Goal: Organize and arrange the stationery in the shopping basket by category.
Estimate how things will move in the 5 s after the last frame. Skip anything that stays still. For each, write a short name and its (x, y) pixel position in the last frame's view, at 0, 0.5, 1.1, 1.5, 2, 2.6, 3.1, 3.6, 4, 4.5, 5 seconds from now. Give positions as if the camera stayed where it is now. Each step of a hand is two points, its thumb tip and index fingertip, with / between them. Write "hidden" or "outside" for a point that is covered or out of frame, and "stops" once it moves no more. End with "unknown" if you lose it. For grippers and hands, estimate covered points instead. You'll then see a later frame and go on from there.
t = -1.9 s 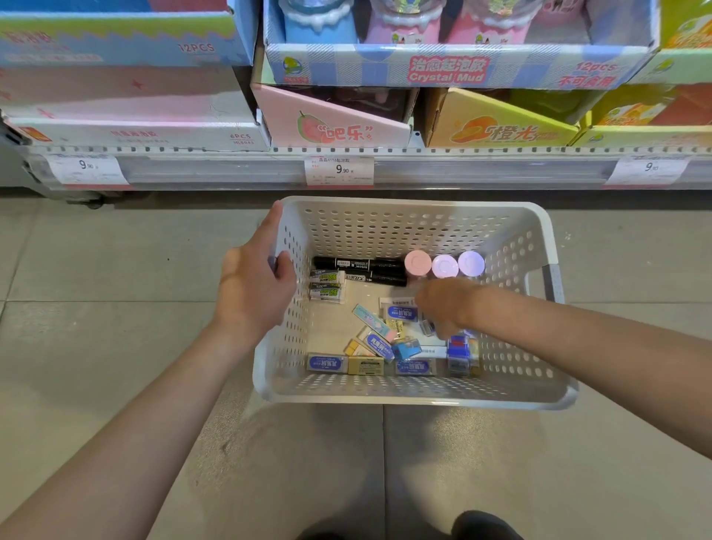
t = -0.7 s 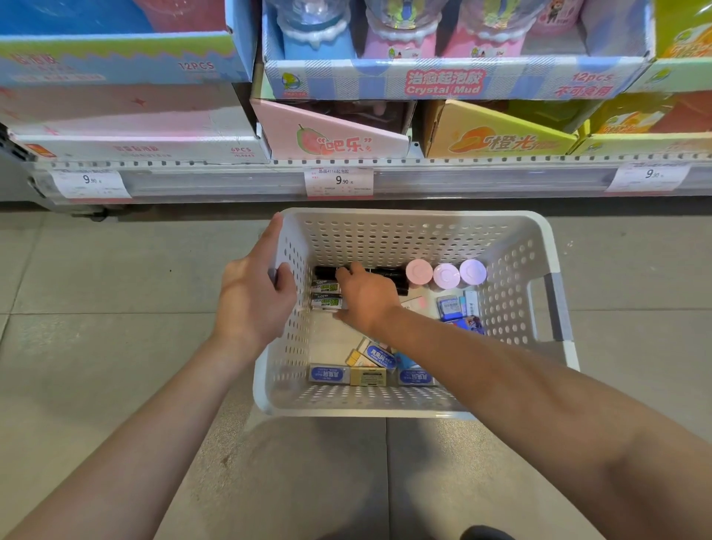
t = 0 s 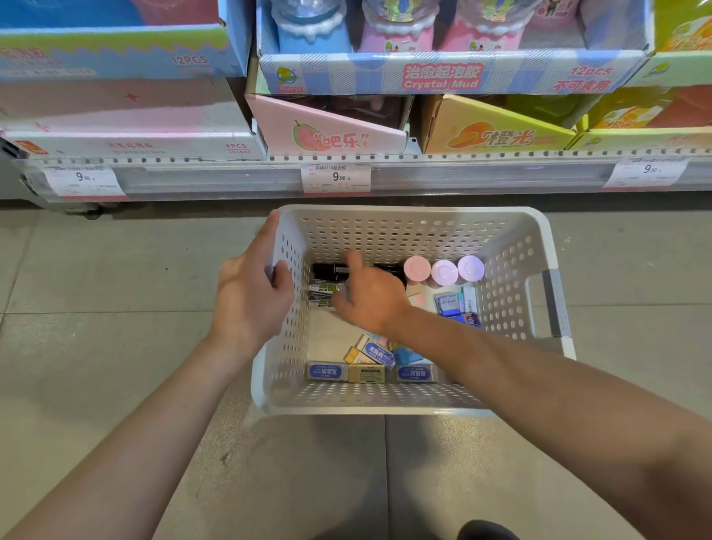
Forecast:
white eraser with blue oval label: hidden hidden (340, 332) (331, 327) (327, 320) stops
white eraser with blue oval label: (377, 352) (377, 352) (377, 352) (377, 352) (377, 352) (377, 352) (377, 352) (377, 352) (377, 352) (383, 355) (334, 335)
right hand: (333, 289)/(346, 261) (363, 325)/(369, 309) (350, 339)/(343, 333) (330, 330)/(340, 323) (343, 320)/(355, 298) (351, 311)/(352, 307) (352, 310)/(346, 305) (356, 314)/(348, 292) (388, 335)/(364, 321) (376, 337)/(366, 331) (353, 329)/(356, 336)

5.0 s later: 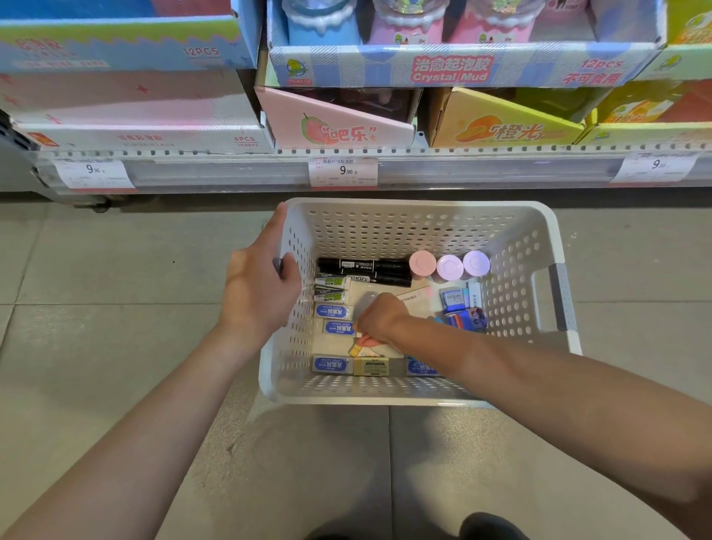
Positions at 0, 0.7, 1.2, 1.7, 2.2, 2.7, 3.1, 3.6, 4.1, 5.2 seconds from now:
white eraser with blue oval label: (332, 364) (332, 364) (331, 365) (327, 358) (334, 311) stops
white eraser with blue oval label: (423, 366) (423, 366) (423, 366) (423, 366) (423, 366) (423, 366) (423, 366) (425, 369) (388, 345) (330, 325)
right hand: (358, 323)/(360, 330) (367, 315)/(365, 319) (341, 360)/(342, 354) (337, 351)/(334, 345) (345, 311)/(357, 309) (342, 314)/(352, 311) (397, 345)/(389, 343) (409, 348)/(384, 348) (386, 340)/(368, 328) (330, 319)/(350, 329)

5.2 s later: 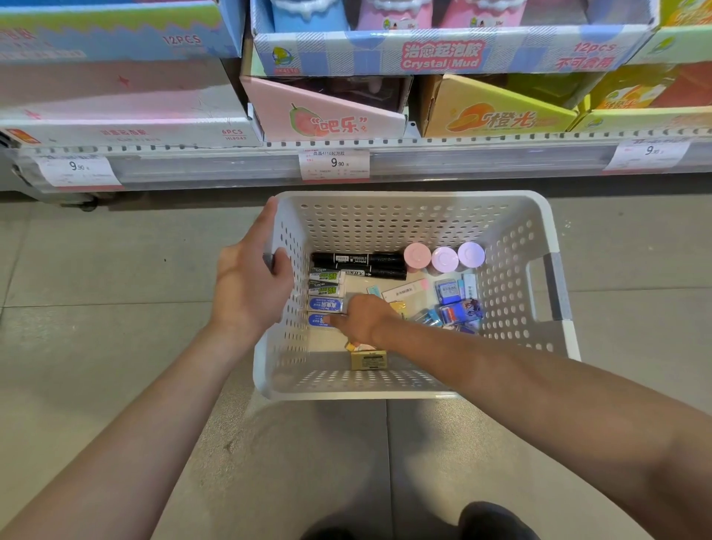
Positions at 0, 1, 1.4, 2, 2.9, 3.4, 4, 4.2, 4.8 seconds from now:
yellow eraser: (358, 346) (360, 351) (360, 353) (326, 338) stops
yellow eraser: (368, 360) (368, 360) hidden hidden (353, 348) (346, 354) (337, 358) (328, 355) (325, 357)
right hand: (325, 314)/(346, 323) (359, 351)/(353, 348) (347, 345)/(348, 344) (331, 333)/(346, 311) (360, 352)/(357, 344) (347, 357)/(353, 338) (344, 357)/(355, 334) (333, 351)/(346, 327) (370, 335)/(368, 333)

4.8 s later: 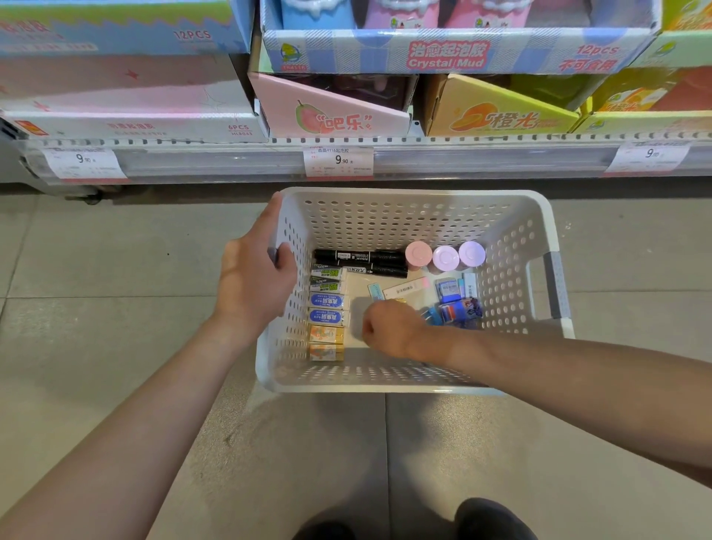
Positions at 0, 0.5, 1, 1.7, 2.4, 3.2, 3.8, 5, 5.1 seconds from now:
yellow eraser: hidden hidden (382, 328) (340, 334) (325, 334) stops
yellow eraser: hidden hidden hidden hidden hidden (475, 358) (436, 351) (324, 351) (324, 351)
right hand: (370, 332)/(368, 330) (389, 315)/(392, 279) (386, 323)/(393, 321) (351, 337)/(353, 330) (343, 337)/(352, 333) (476, 342)/(467, 342) (431, 335)/(415, 330) (367, 324)/(364, 325) (388, 301)/(382, 305)

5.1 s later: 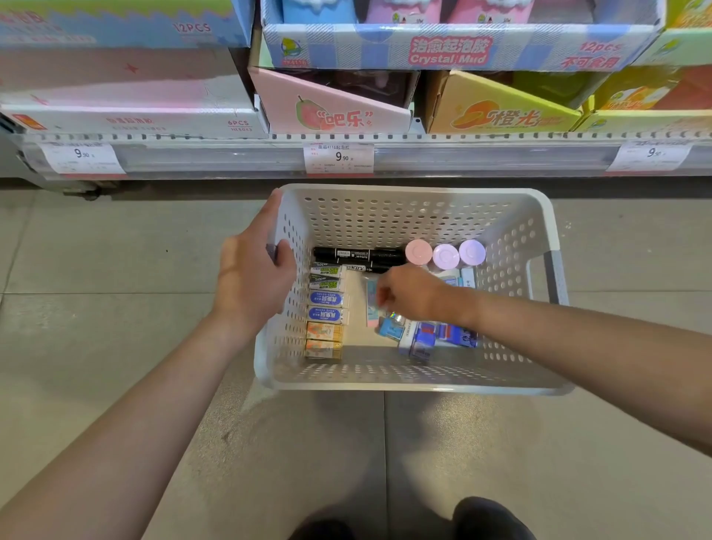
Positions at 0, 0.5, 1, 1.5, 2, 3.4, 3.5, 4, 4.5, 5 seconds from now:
dark blue cartoon sharpener: (423, 344) (423, 344) (412, 344) (402, 344) (390, 313) (364, 354) stops
dark blue cartoon sharpener: (456, 333) (456, 333) (456, 333) (456, 333) (456, 333) (456, 333) (456, 333) (432, 326) (415, 321) (372, 323)
right hand: (388, 299)/(381, 303) (425, 332)/(411, 328) (432, 348)/(420, 336) (402, 350)/(394, 325) (381, 315)/(374, 302) (365, 337)/(364, 334) (386, 320)/(380, 325) (443, 328)/(426, 309) (397, 298)/(405, 300) (379, 318)/(375, 310)

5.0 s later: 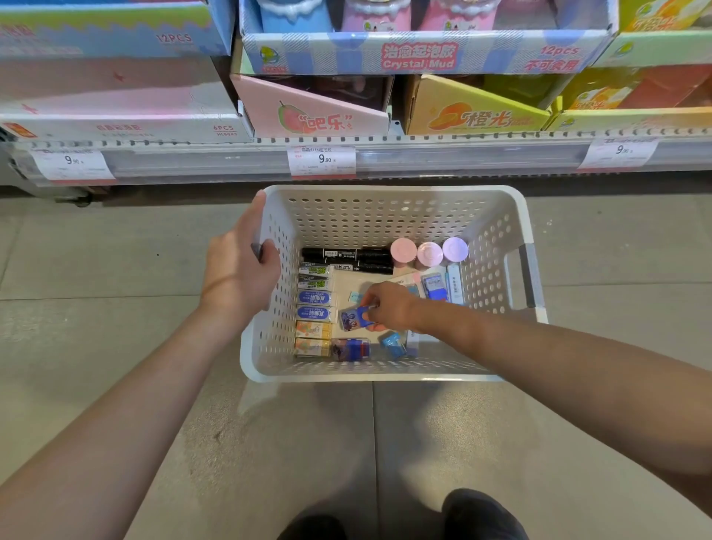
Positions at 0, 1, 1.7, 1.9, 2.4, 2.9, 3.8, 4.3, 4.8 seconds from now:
dark blue cartoon sharpener: (435, 286) hidden (420, 292) (404, 283) (387, 284) (356, 308) stops
right hand: (366, 315)/(363, 308) (403, 283)/(399, 279) (429, 305)/(439, 299) (399, 299)/(402, 309) (385, 291)/(377, 296) (365, 307)/(357, 297) (360, 323)/(356, 293) (359, 349)/(351, 292) (409, 290)/(395, 286)

